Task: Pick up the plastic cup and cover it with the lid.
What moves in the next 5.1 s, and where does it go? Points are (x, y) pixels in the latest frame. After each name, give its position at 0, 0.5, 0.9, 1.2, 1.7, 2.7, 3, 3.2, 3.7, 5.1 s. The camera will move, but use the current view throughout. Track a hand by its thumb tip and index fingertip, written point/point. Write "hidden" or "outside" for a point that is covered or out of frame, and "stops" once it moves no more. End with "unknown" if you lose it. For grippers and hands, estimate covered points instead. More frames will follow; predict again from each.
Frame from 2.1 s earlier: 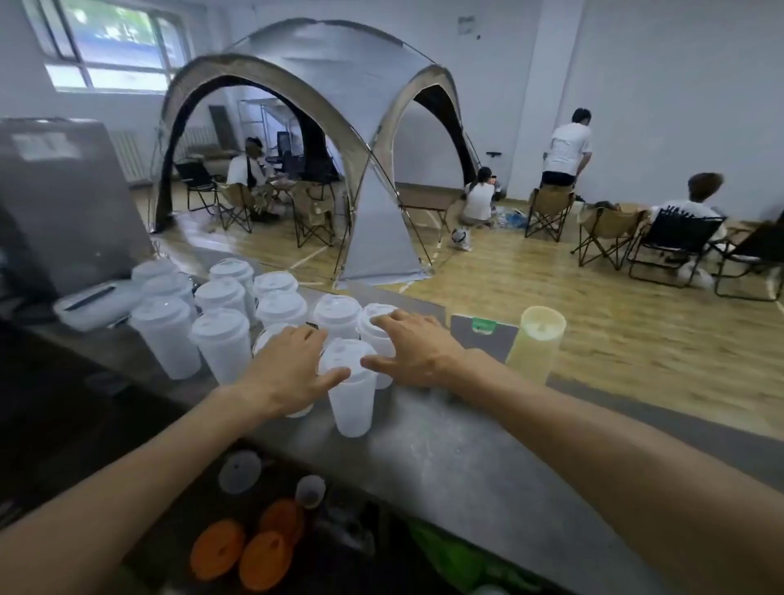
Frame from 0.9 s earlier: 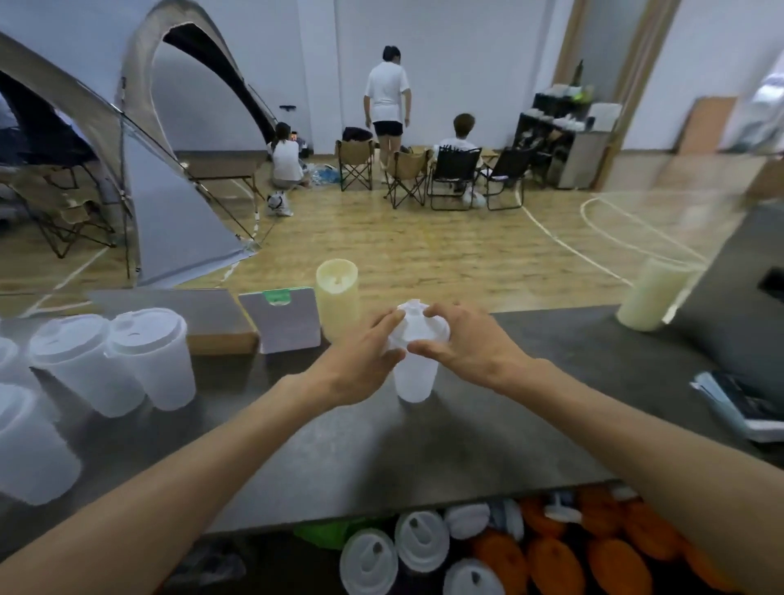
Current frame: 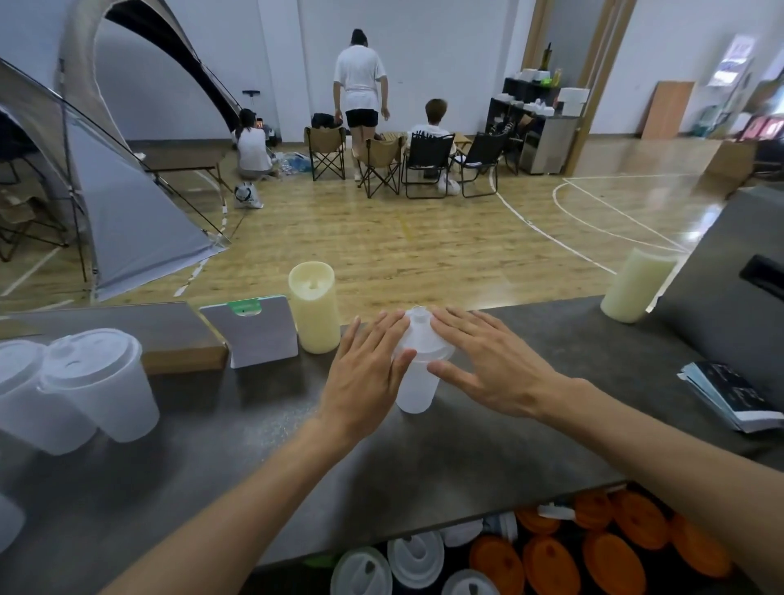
translucent lidded plastic cup: (419, 361) (421, 360) (423, 358) (425, 354) (421, 358) (420, 356) (420, 355) (420, 355) (421, 355) (441, 355)
left hand: (409, 345)/(406, 316) (412, 344)/(408, 316) (412, 341)/(411, 312) (416, 341)/(409, 312) (404, 356)/(409, 324) (414, 300)/(417, 311) (416, 297)/(411, 306) (421, 301)/(417, 304) (419, 317)/(415, 309) (431, 368)/(418, 319)
right hand: (431, 361)/(432, 310) (441, 379)/(434, 337) (441, 331)/(440, 296) (438, 334)/(435, 304) (434, 332)/(425, 304) (439, 329)/(428, 302) (437, 329)/(427, 301) (437, 329)/(427, 301) (438, 329)/(429, 301) (435, 362)/(434, 307)

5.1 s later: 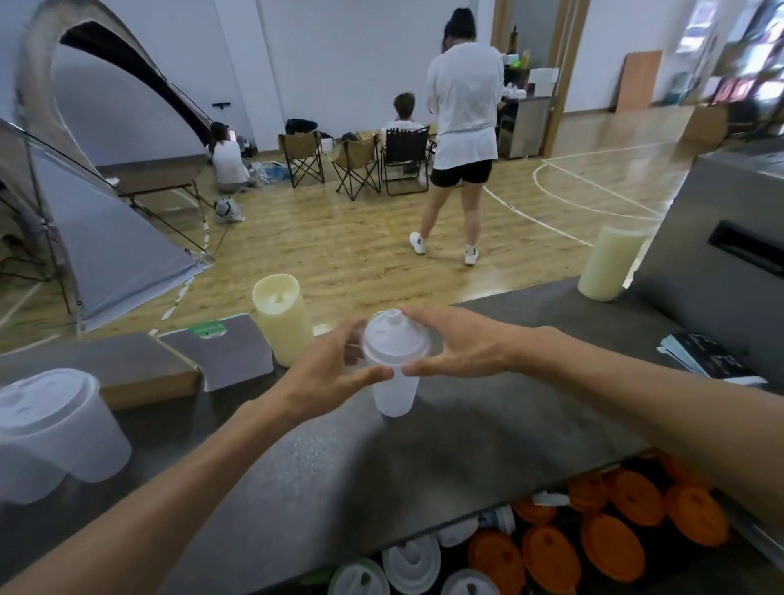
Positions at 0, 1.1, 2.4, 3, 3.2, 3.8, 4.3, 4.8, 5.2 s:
translucent lidded plastic cup: (396, 362) (565, 264) hidden hidden hidden (553, 271) stops
translucent lidded plastic cup: (67, 426) (67, 426) (67, 426) (48, 434) (64, 433) (318, 376) (364, 363) stops
left hand: (397, 373)/(382, 323) (571, 259)/(545, 245) (162, 418)/(125, 356) (37, 439)/(8, 384) (52, 439)/(29, 381) (294, 378)/(297, 321) (338, 359)/(340, 312) (354, 375)/(342, 312) (351, 375)/(343, 312)
right hand: (399, 367)/(398, 309) (577, 258)/(565, 229) (198, 400)/(191, 332) (39, 444)/(51, 396) (55, 442)/(73, 394) (298, 383)/(315, 339) (342, 365)/(378, 321) (353, 363)/(368, 306) (366, 357)/(368, 297)

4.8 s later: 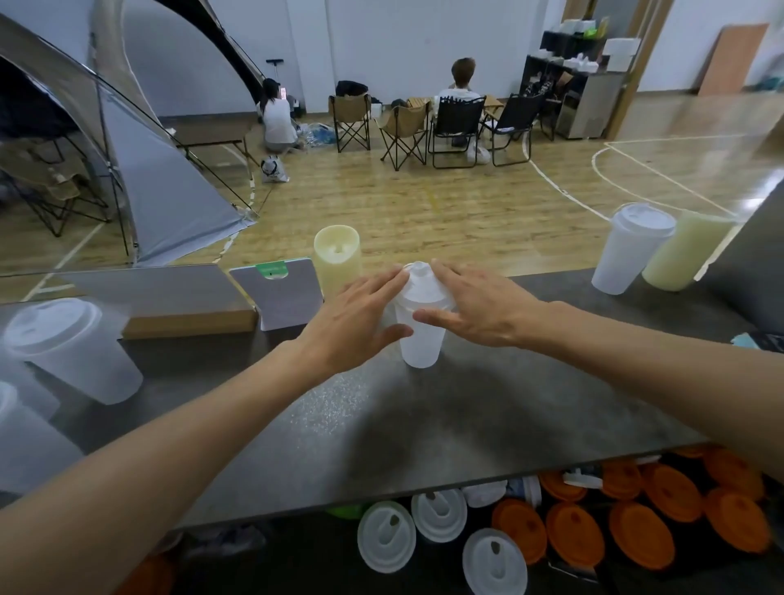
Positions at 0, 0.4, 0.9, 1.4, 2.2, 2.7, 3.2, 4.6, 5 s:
translucent lidded plastic cup: (420, 315) (424, 312) (425, 314) (431, 316) (430, 316) (429, 316) (434, 315) (588, 242) (579, 248)
left hand: (413, 327)/(406, 265) (409, 327)/(408, 265) (413, 335)/(410, 263) (419, 289)/(415, 268) (408, 288)/(400, 269) (416, 268)/(396, 258) (438, 312)/(416, 273) (594, 238)/(551, 203) (511, 236)/(493, 201)
right hand: (416, 314)/(430, 263) (430, 310)/(433, 254) (461, 331)/(444, 271) (453, 285)/(446, 254) (443, 297)/(438, 259) (444, 298)/(440, 260) (438, 314)/(438, 258) (595, 240)/(580, 209) (526, 225)/(502, 176)

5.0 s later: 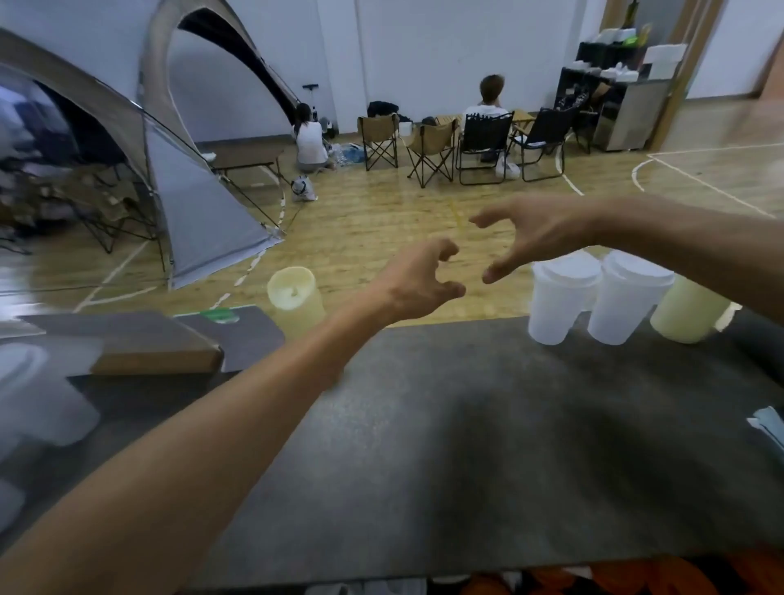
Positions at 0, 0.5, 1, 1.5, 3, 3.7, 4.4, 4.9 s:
translucent lidded plastic cup: (39, 395) (39, 395) (42, 392) (119, 386) (379, 370) stops
left hand: (467, 287)/(454, 246) (68, 387)/(62, 331) outside (33, 392)/(45, 385) (345, 356)/(356, 329) (345, 355)/(356, 325) (352, 357)/(360, 332) (348, 351)/(357, 331)
right hand: (479, 279)/(467, 218) (119, 363)/(115, 312) outside/(8, 360) (60, 403)/(78, 352) (366, 375)/(377, 318) (389, 385)/(383, 329) (376, 365)/(387, 315) (376, 366)/(388, 313)

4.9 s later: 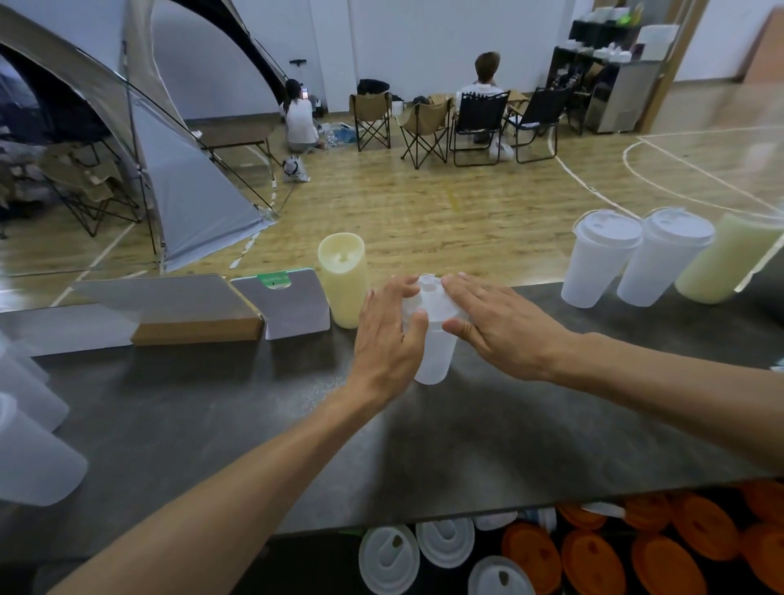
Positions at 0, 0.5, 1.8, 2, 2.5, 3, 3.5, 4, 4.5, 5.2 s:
translucent lidded plastic cup: (434, 330) (429, 330) (429, 331) (429, 330) (434, 330) (503, 278) (540, 258) (540, 259) (526, 257) (526, 257)
left hand: (415, 308)/(418, 290) (407, 299)/(415, 291) (433, 273)/(437, 273) (432, 278)/(437, 277) (430, 317)/(414, 283) (499, 290)/(483, 249) (539, 266)/(516, 233) (538, 267)/(505, 217) (348, 267)/(337, 216) outside
right hand: (444, 320)/(444, 273) (444, 321)/(443, 274) (445, 320)/(442, 273) (444, 320)/(442, 273) (442, 319)/(440, 274) (512, 285)/(505, 246) (549, 262)/(542, 230) (549, 264)/(544, 214) (376, 262)/(356, 189) outside

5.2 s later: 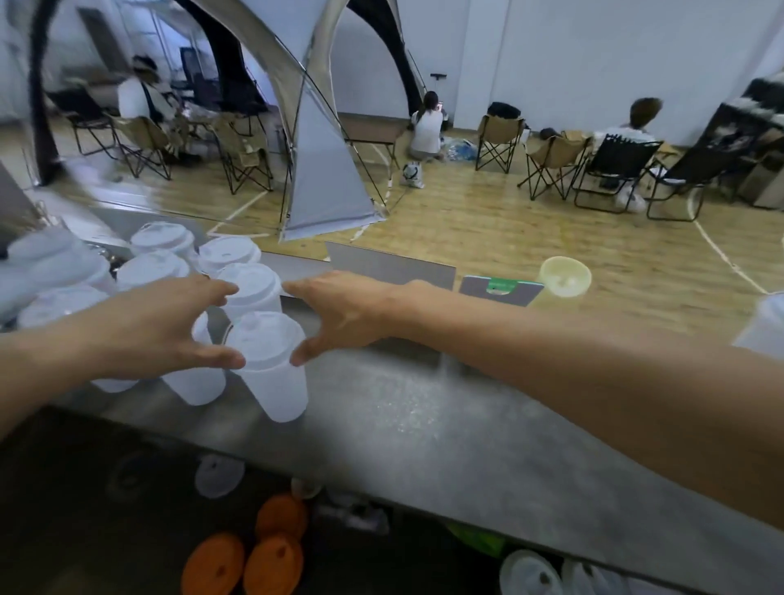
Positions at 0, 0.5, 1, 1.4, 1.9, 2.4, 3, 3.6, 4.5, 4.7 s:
translucent lidded plastic cup: (272, 364) (274, 362) (482, 354) (632, 376) (632, 375) (634, 376) (632, 375) (636, 374) (622, 375) (620, 374)
left hand: (246, 362)/(240, 288) (279, 360)/(260, 304) (519, 357)/(492, 305) (698, 380)/(653, 331) (687, 369)/(643, 329) (681, 367)/(640, 326) (686, 375)/(640, 325) (675, 358)/(650, 326) (628, 327)/(625, 310) (632, 324)/(636, 314)
right hand: (289, 361)/(287, 301) (279, 362)/(285, 331) (518, 356)/(505, 329) (693, 383)/(667, 346) (690, 379)/(675, 317) (697, 395)/(686, 328) (714, 411)/(682, 355) (685, 366)/(671, 324) stops

